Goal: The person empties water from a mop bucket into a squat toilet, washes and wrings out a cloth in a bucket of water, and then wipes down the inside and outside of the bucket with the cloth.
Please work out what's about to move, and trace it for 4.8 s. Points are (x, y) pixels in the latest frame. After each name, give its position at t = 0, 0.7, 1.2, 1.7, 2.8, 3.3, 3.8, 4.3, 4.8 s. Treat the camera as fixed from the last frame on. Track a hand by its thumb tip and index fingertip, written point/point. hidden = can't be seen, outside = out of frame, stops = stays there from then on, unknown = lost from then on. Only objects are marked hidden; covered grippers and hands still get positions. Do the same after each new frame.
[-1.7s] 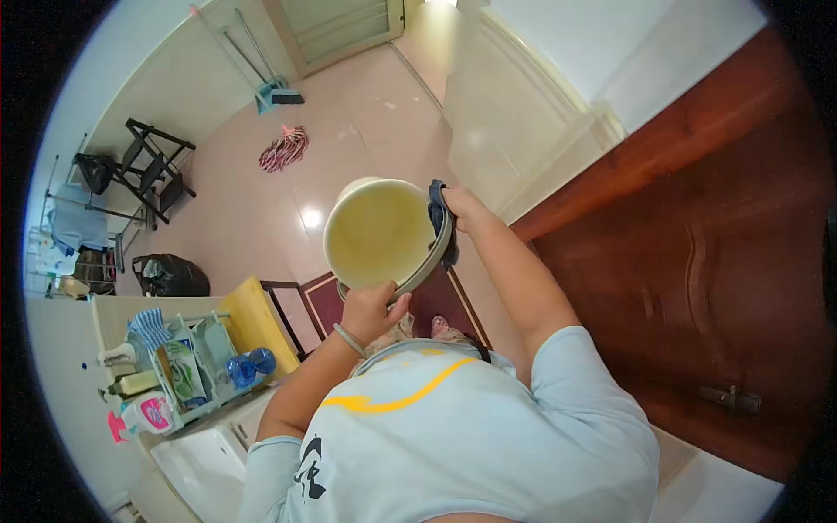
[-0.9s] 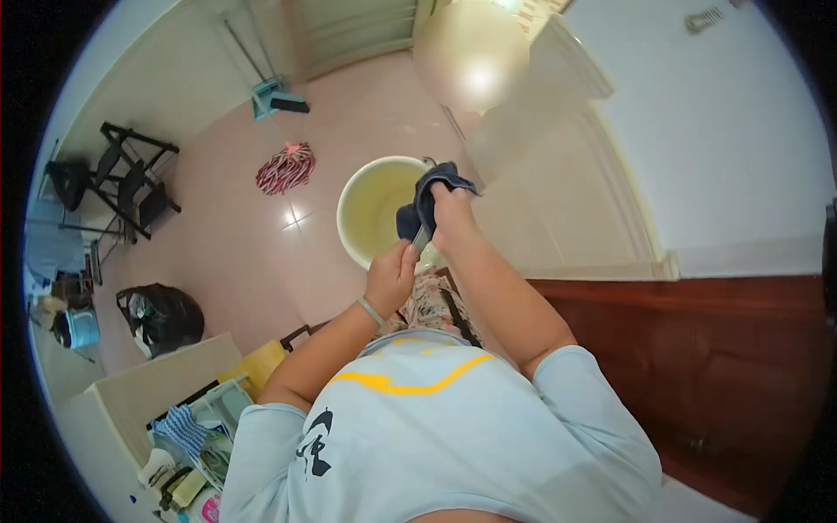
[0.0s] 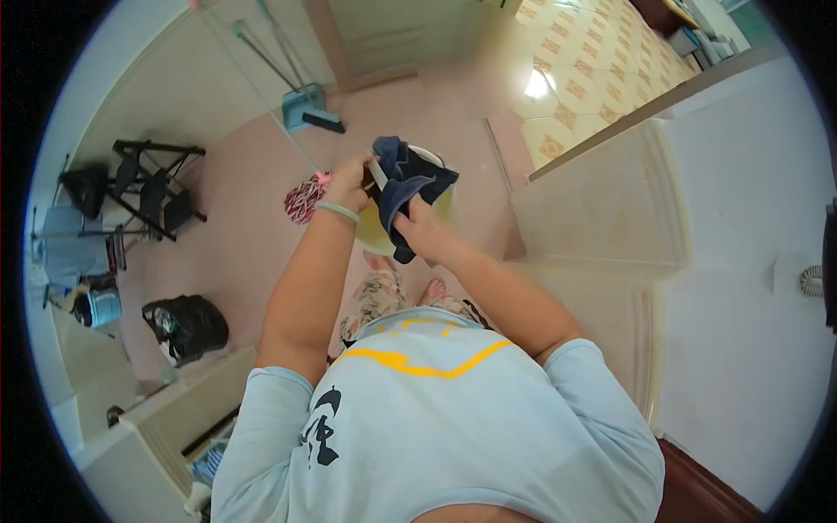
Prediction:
cream plastic bucket: (405, 213) (425, 42) (506, 6) (561, 2) (595, 14) (621, 16) (645, 7) outside outside
dark blue cloth: (408, 187) (433, 89) (594, 34) (577, 23) (610, 23) (662, 45) (669, 20) (641, 5) outside
left hand: (369, 153)/(377, 156) (425, 21)/(425, 28) outside outside (590, 6)/(602, 10) outside outside outside outside
right hand: (393, 213)/(393, 197) (422, 100)/(424, 81) (602, 34)/(592, 25) (567, 22)/(569, 17) (606, 23)/(605, 20) (667, 49)/(667, 48) (664, 15)/(666, 17) (649, 6)/(648, 10) outside

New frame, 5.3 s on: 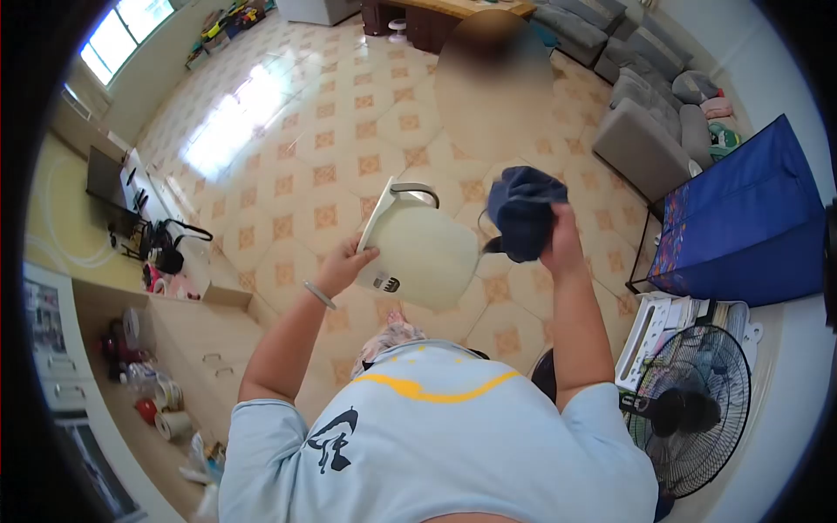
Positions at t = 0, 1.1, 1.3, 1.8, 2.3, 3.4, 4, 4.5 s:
cream plastic bucket: (418, 248) (425, 45) (422, 28) outside outside outside outside (327, 2)
dark blue cloth: (524, 212) (443, 59) (481, 39) (405, 5) outside outside outside outside
left hand: (379, 251)/(384, 247) (395, 44)/(396, 47) (379, 19)/(382, 22) outside outside outside outside (312, 3)/(314, 7)
right hand: (545, 200)/(521, 193) (427, 36)/(425, 40) (441, 22)/(431, 30) outside outside outside outside outside

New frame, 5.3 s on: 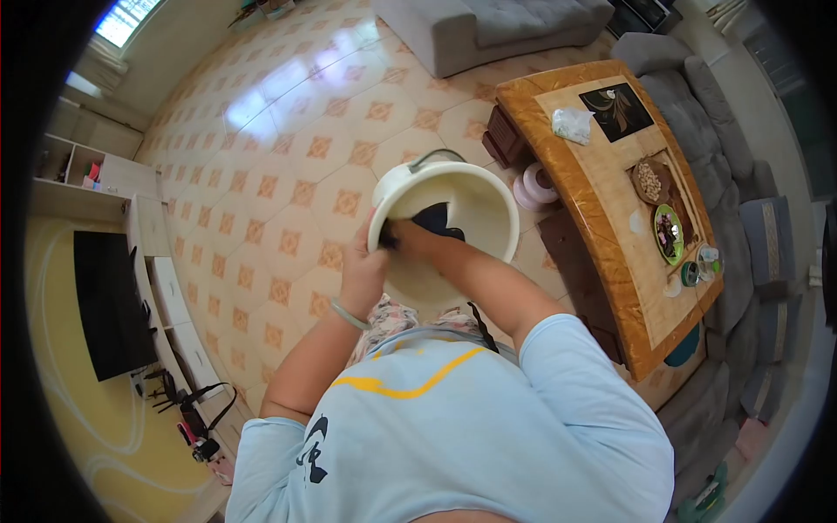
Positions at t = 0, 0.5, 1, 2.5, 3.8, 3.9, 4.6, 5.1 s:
cream plastic bucket: (442, 230) (407, 133) (391, 83) (316, 3) (273, 9) (272, 3) (278, 5) (283, 22)
dark blue cloth: (425, 225) (416, 128) (392, 111) (336, 27) (311, 19) (308, 14) (301, 22) (284, 38)
left hand: (386, 258)/(390, 216) (352, 145)/(366, 118) (346, 96)/(354, 70) (287, 21)/(291, 9) (259, 27)/(266, 11) (259, 21)/(266, 6) (260, 23)/(268, 4) (247, 21)/(246, 12)
right hand: (391, 235)/(386, 233) (416, 142)/(408, 122) (396, 112)/(397, 92) (334, 30)/(336, 29) (318, 25)/(313, 24) (315, 21)/(312, 19) (300, 38)/(302, 31) (284, 43)/(281, 35)

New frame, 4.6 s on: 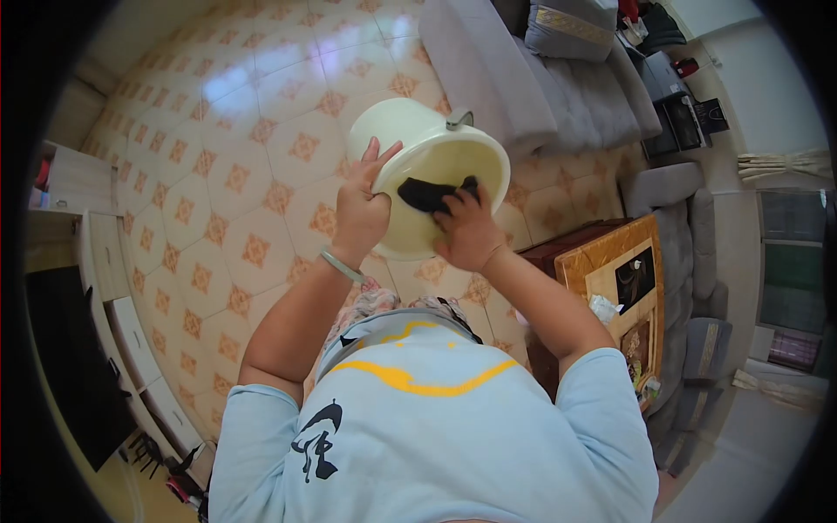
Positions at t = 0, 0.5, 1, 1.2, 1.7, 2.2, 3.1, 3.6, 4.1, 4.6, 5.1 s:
cream plastic bucket: (429, 177) (403, 179) (361, 180) (375, 150) (443, 101) (440, 74) (291, 67) (280, 62) outside outside outside
dark blue cloth: (434, 195) (407, 232) (381, 199) (378, 186) (399, 145) (394, 138) (286, 114) (299, 65) (320, 31) (339, 24) outside
left hand: (378, 198)/(403, 152) (341, 166)/(336, 129) (370, 248)/(352, 210) (371, 204)/(354, 173) (394, 114)/(390, 75) (393, 83)/(391, 53) (256, 79)/(258, 59) (247, 76)/(247, 58) (289, 16)/(287, 3) (274, 15)/(269, 7) (234, 18)/(229, 13)
right hand: (438, 249)/(435, 220) (407, 245)/(401, 218) (358, 196)/(363, 180) (400, 149)/(366, 150) (424, 158)/(409, 152) (390, 136)/(381, 134) (294, 107)/(287, 106) (318, 39)/(313, 38) (311, 41)/(319, 25) (316, 28)/(312, 37) (249, 2)/outside

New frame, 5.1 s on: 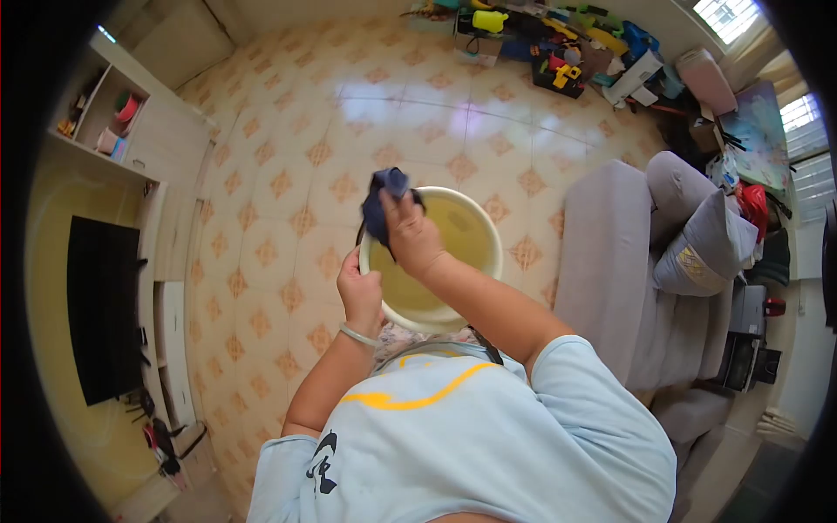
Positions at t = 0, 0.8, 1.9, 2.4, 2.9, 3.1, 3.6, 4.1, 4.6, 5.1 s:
cream plastic bucket: (430, 259) (311, 166) (234, 165) (231, 303) (232, 433) (218, 451) (223, 518) outside outside outside
dark blue cloth: (388, 205) (352, 156) (273, 195) (240, 276) (252, 426) (231, 438) (238, 485) outside outside outside
left hand: (377, 271)/(370, 241) (257, 204)/(235, 191) (218, 209)/(202, 199) (240, 365)/(212, 348) (251, 471)/(231, 464) (244, 483)/(229, 480) outside outside outside outside
right hand: (404, 226)/(396, 192) (353, 155)/(359, 141) (279, 183)/(276, 179) (242, 289)/(234, 261) (260, 417)/(258, 421) (233, 433)/(230, 431) (246, 488)/(242, 487) outside outside outside

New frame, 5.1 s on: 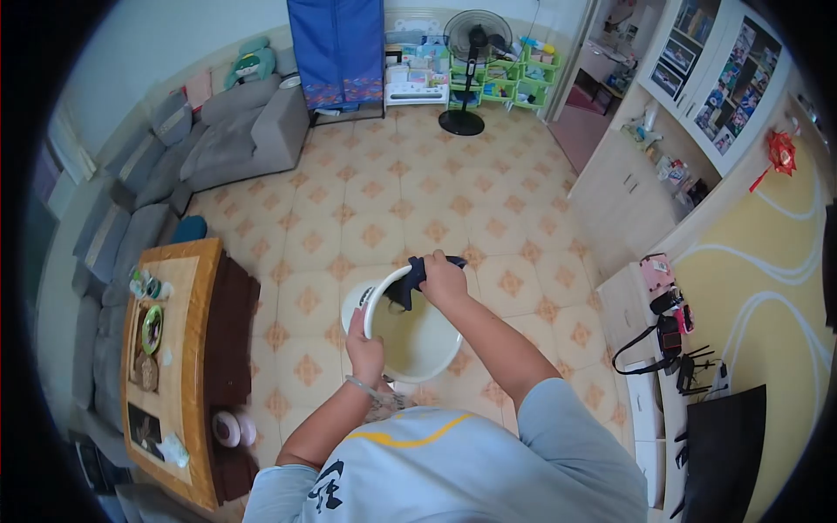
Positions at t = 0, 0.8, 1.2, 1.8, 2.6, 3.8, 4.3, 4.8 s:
cream plastic bucket: (404, 320) (378, 182) (361, 114) (337, 109) (354, 87) (345, 67) (337, 69) (337, 69)
dark blue cloth: (412, 280) (398, 154) (380, 145) (359, 98) (342, 102) (355, 81) (336, 81) (328, 79)
left hand: (376, 336)/(365, 306) (353, 191)/(348, 171) (351, 129)/(337, 120) (317, 113)/(320, 111) (338, 92)/(336, 91) (326, 70)/(331, 71) stops
right hand: (426, 285)/(427, 265) (406, 159)/(414, 139) (383, 149)/(386, 156) (363, 99)/(368, 99) (339, 103)/(340, 107) (349, 84)/(353, 82) (341, 81)/(342, 81) (323, 82)/(329, 81)

